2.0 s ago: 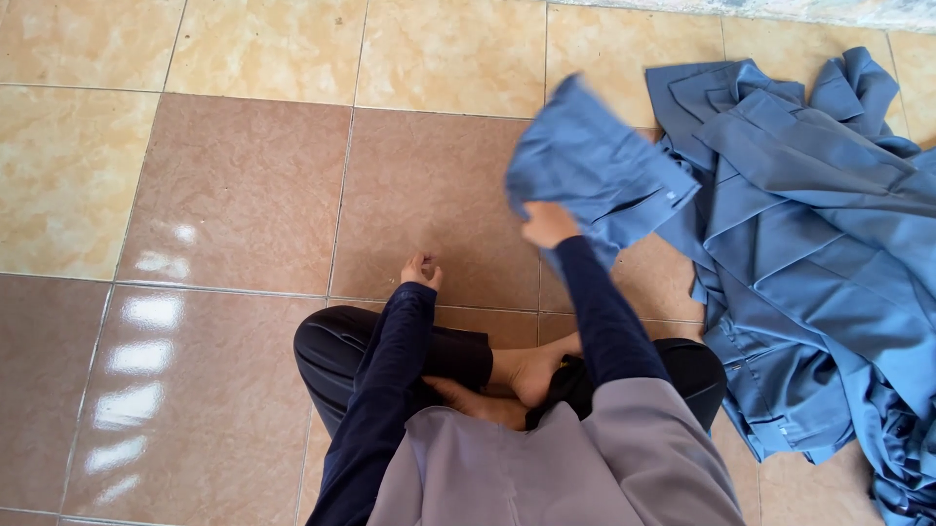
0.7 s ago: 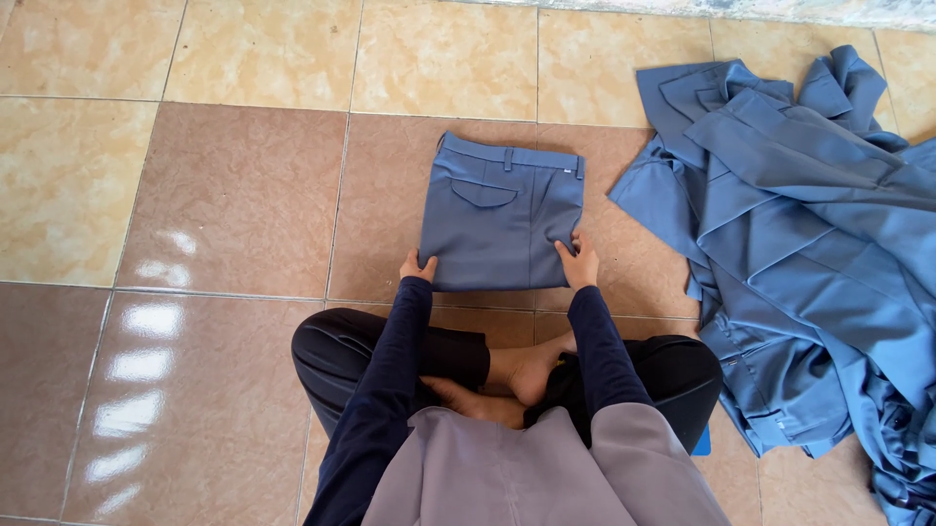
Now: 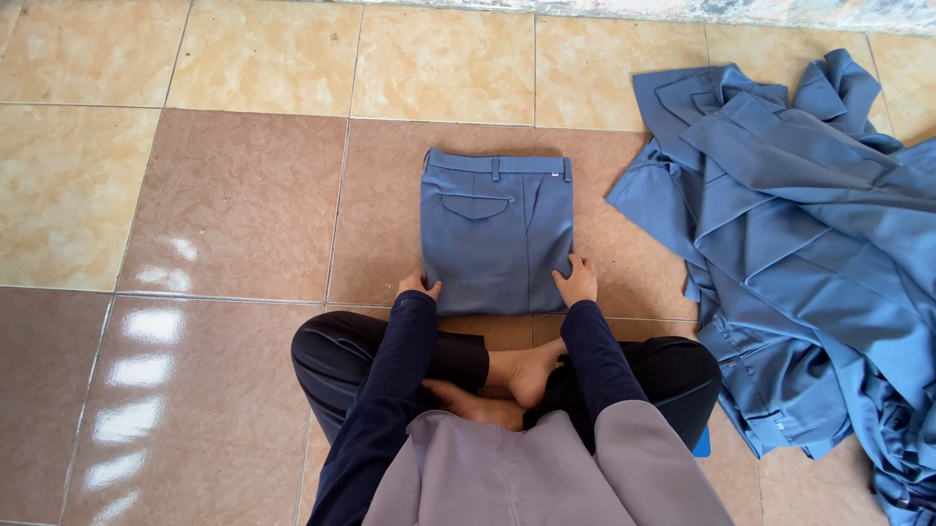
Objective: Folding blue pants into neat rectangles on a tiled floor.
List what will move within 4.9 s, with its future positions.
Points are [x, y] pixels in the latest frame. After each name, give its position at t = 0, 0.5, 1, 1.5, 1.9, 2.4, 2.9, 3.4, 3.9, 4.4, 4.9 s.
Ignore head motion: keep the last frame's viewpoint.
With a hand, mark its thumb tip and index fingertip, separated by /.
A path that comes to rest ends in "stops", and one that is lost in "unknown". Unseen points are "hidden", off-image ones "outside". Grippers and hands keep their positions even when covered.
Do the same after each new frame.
folded blue pants: [496, 234] [498, 233] [500, 232] [495, 234] [494, 234] [496, 236] [494, 236] [492, 244] [495, 249] [464, 244] [289, 314]
left hand: [440, 281]/[426, 278] [463, 261]/[440, 256] [461, 258]/[436, 257] [453, 259]/[431, 259] [451, 261]/[429, 261] [448, 278]/[426, 270] [441, 297]/[427, 288] [435, 257]/[415, 257] [445, 240]/[428, 249] [395, 238]/[394, 249] [195, 367]/[216, 378]
right hand: [552, 271]/[569, 257] [536, 278]/[533, 259] [544, 272]/[565, 267] [545, 270]/[574, 256] [550, 266]/[567, 253] [553, 267]/[561, 266] [542, 283]/[570, 272] [536, 263]/[554, 264] [547, 237]/[562, 245] [526, 224]/[536, 219] [354, 255]/[364, 245]

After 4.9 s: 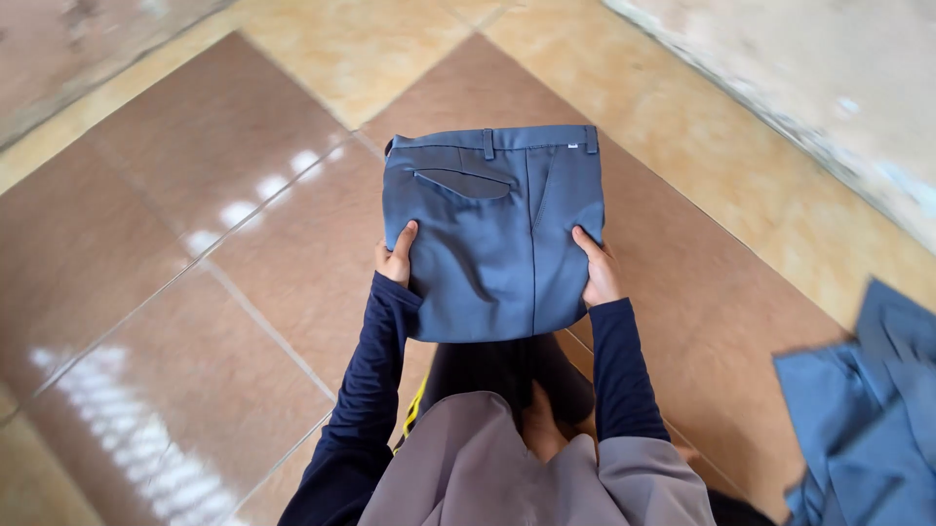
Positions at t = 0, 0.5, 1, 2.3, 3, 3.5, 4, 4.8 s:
folded blue pants: [494, 234] [346, 297] [324, 332] [351, 309] [351, 309] [351, 309] [351, 309] hidden
left hand: [412, 218]/[416, 236] [212, 352]/[225, 365] [252, 399]/[242, 409] [287, 362]/[249, 355] [336, 304]/[301, 288] [535, 252]/[512, 212] [729, 311]/[728, 262] outside
right hand: [575, 230]/[580, 228] [360, 265]/[373, 259] [370, 329]/[375, 299] [334, 341]/[325, 313] [371, 305]/[361, 271] [556, 256]/[574, 220] [758, 321]/[797, 297] outside

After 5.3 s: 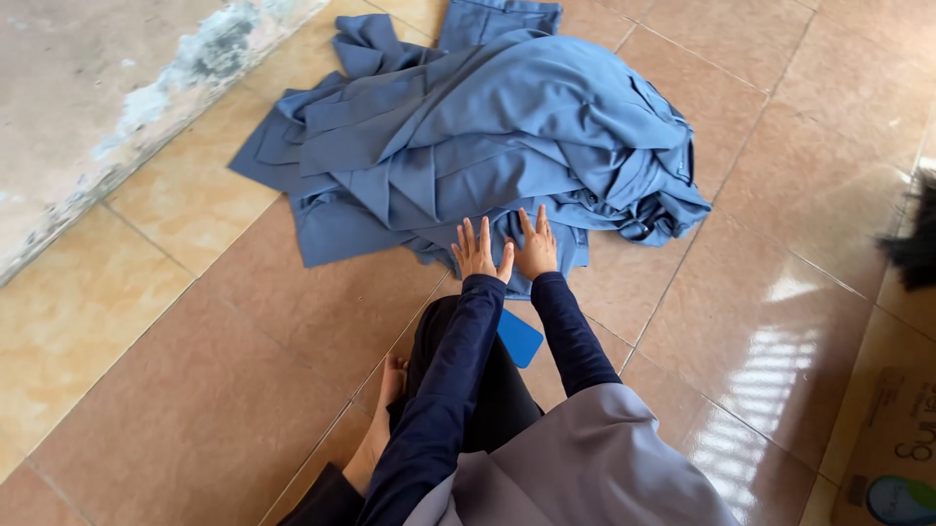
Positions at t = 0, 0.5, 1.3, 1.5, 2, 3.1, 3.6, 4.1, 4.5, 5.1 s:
blue pants with red label: [534, 105] [534, 105] [534, 105] [534, 105] [534, 105] [481, 181] [469, 215] [395, 232] [255, 286] [210, 369]
blue pants with dark lining: [538, 260] [538, 260] [536, 263] [536, 287] [541, 306] stops
left hand: [511, 245]/[485, 215] [493, 235]/[487, 230] [479, 228]/[462, 219] [495, 228]/[464, 201] [489, 220]/[468, 198] [427, 216]/[438, 225] [473, 250]/[454, 239] [410, 259]/[389, 241] [294, 307]/[278, 308] [234, 409]/[208, 450]
right hand: [508, 241]/[520, 208] [503, 241]/[546, 197] [532, 239]/[534, 227] [529, 270]/[530, 257] [526, 143]/[572, 94] [529, 234]/[577, 135] [509, 239]/[511, 229] [461, 258]/[463, 237] [367, 298]/[364, 259] [294, 366]/[294, 318]

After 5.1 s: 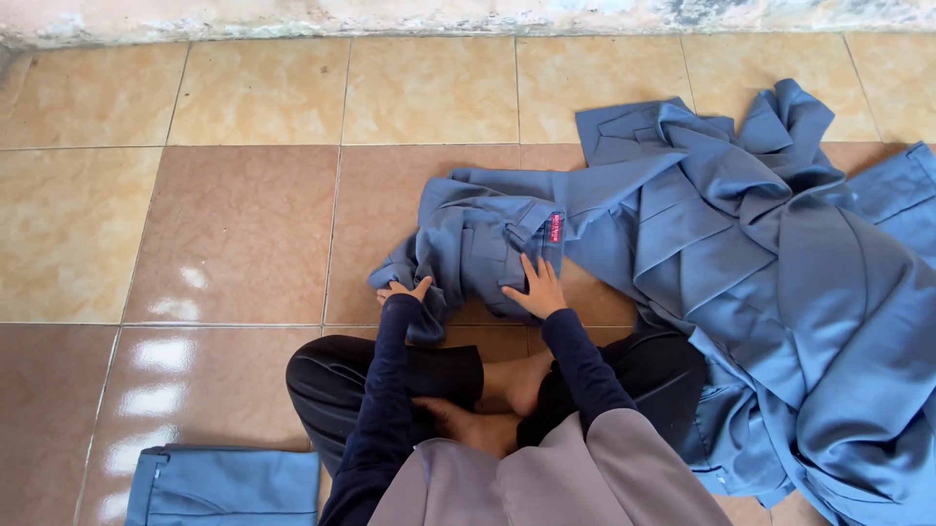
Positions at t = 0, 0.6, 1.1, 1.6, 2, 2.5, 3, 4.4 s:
blue pants with red label: [490, 241] [479, 244] [455, 229] [425, 247] [431, 241] [464, 249] [457, 252] [418, 281]
left hand: [432, 273]/[388, 281] [509, 311]/[497, 276] [414, 256]/[391, 233] [411, 264]/[354, 262] [377, 277]/[365, 256] [401, 260]/[395, 237] [423, 262]/[406, 254] [452, 272]/[436, 258]
right hand: [500, 286]/[523, 254] [515, 291]/[532, 266] [573, 278]/[572, 273] [489, 307]/[500, 265] [506, 266]/[505, 247] [596, 219]/[593, 212] [540, 255]/[551, 224] [473, 284]/[457, 277]

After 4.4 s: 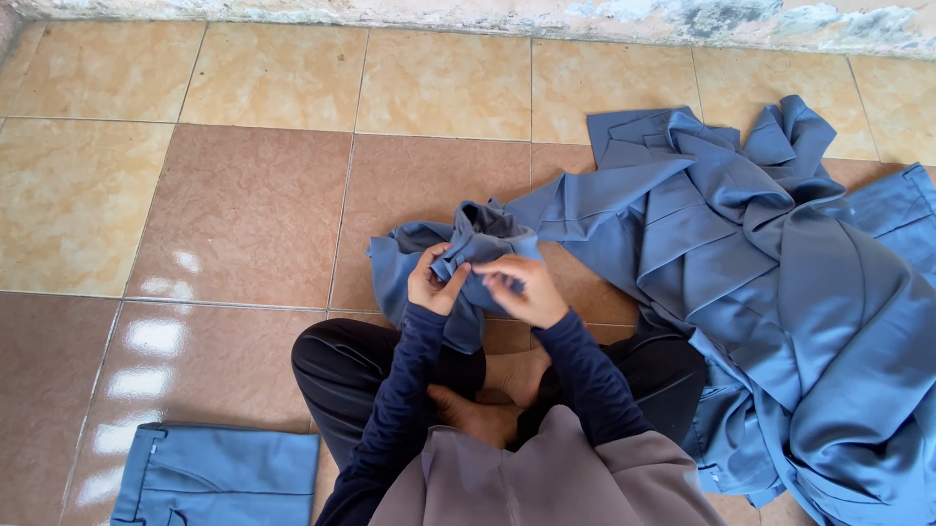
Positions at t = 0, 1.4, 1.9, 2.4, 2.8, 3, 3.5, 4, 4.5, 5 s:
blue pants with red label: [468, 260] [489, 264] [474, 228] [467, 213] [459, 212] [459, 228] [466, 241] [545, 177] [501, 229] [497, 236]
left hand: [467, 266]/[452, 251] [441, 288]/[445, 268] [436, 242]/[422, 225] [432, 223]/[413, 213] [405, 218]/[389, 212] [407, 216]/[391, 209] [413, 219]/[396, 210] [373, 196]/[356, 189] [329, 237]/[302, 237] [447, 281]/[443, 256]
right hand: [490, 278]/[474, 270] [590, 220]/[584, 202] [530, 254]/[533, 240] [476, 278]/[508, 272] [515, 283]/[520, 283] [483, 323]/[487, 308] [461, 313]/[475, 326] [692, 137]/[709, 116] [541, 284]/[556, 290] [531, 304]/[530, 290]

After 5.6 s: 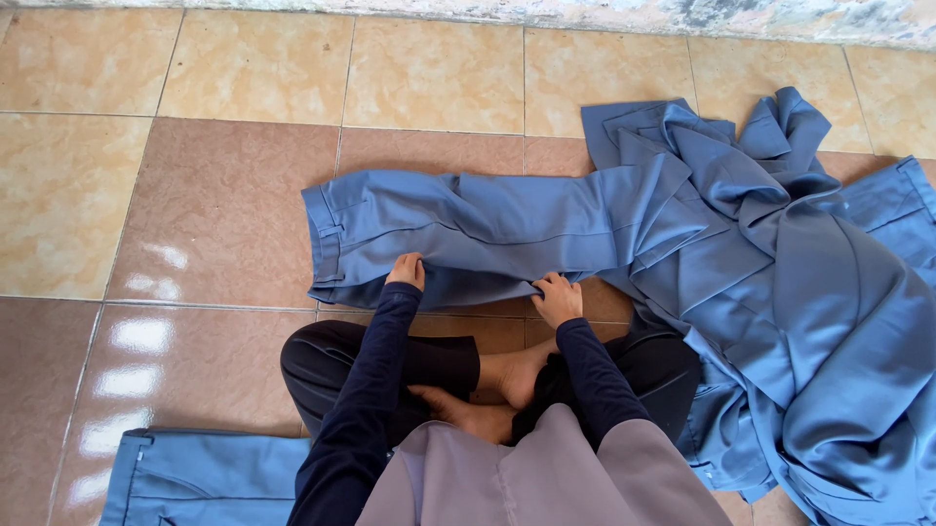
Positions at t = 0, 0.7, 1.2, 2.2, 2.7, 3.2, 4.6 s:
blue pants with red label: [490, 237] [483, 236] [468, 242] [422, 247] [426, 248] [473, 216] [446, 239]
left hand: [419, 262]/[421, 257] [418, 296]/[420, 290] [387, 231]/[394, 220] [310, 193]/[327, 181] [336, 193]/[350, 183] [321, 193]/[331, 186] [327, 198]/[331, 193]
right hand: [533, 295]/[534, 286] [542, 266]/[547, 248] [541, 256]/[542, 252] [552, 268]/[560, 265] [522, 307]/[527, 293] [676, 208]/[689, 207] [540, 280]/[541, 276]

